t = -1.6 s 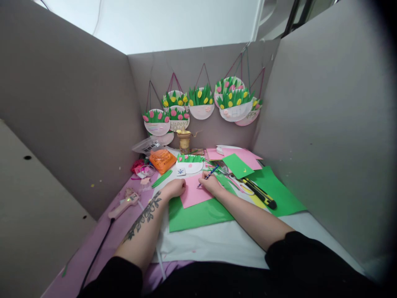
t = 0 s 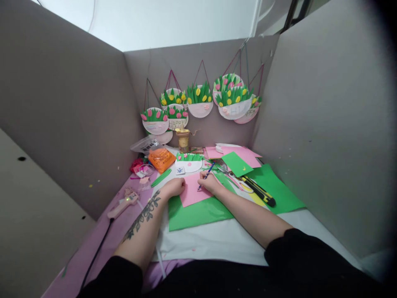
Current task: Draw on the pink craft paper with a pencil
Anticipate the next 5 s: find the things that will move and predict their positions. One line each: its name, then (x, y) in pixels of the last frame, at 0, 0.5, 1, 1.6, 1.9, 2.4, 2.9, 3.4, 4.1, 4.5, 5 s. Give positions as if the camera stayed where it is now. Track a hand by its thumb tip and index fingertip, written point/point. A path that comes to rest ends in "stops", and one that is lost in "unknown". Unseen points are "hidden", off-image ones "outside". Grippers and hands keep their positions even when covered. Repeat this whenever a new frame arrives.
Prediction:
right hand: (200, 181)/(204, 181) (200, 182)/(203, 182) (199, 182)/(203, 182) (198, 183)/(201, 183) (197, 183)/(201, 183) (198, 183)/(201, 183) (199, 183)/(203, 183) (201, 182)/(204, 182) (201, 182)/(205, 181) (202, 181)/(205, 180) (203, 173)/(208, 174)

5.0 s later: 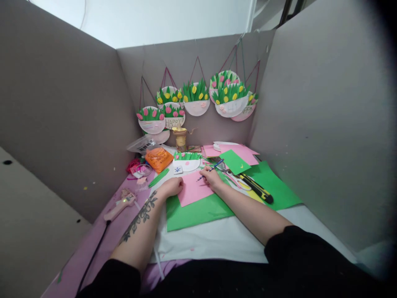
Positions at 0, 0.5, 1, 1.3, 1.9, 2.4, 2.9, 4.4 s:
blue pencil: (210, 171) (225, 160) (214, 173) (223, 169) (213, 177) (225, 163) (211, 176) (212, 181)
right hand: (200, 172)/(206, 173) (212, 155)/(213, 161) (200, 170)/(201, 174) (210, 163)/(210, 165) (199, 180)/(205, 181) (208, 165)/(212, 166) (200, 176)/(202, 178) (200, 184)/(208, 185)

